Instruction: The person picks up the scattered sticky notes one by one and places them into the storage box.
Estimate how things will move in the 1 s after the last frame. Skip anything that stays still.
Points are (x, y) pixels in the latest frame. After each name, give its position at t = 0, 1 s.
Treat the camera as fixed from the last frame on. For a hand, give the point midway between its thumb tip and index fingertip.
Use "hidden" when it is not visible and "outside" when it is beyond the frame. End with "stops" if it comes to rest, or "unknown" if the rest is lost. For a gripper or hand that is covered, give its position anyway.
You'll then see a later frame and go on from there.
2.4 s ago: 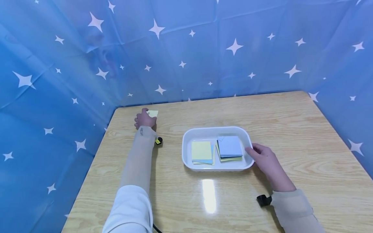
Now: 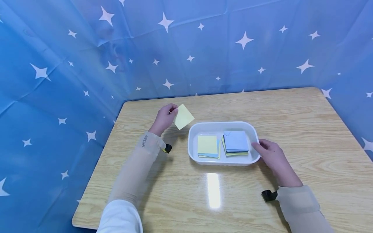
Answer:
pale yellow sticky note: (184, 116) (206, 141)
left hand: (183, 109) (212, 132)

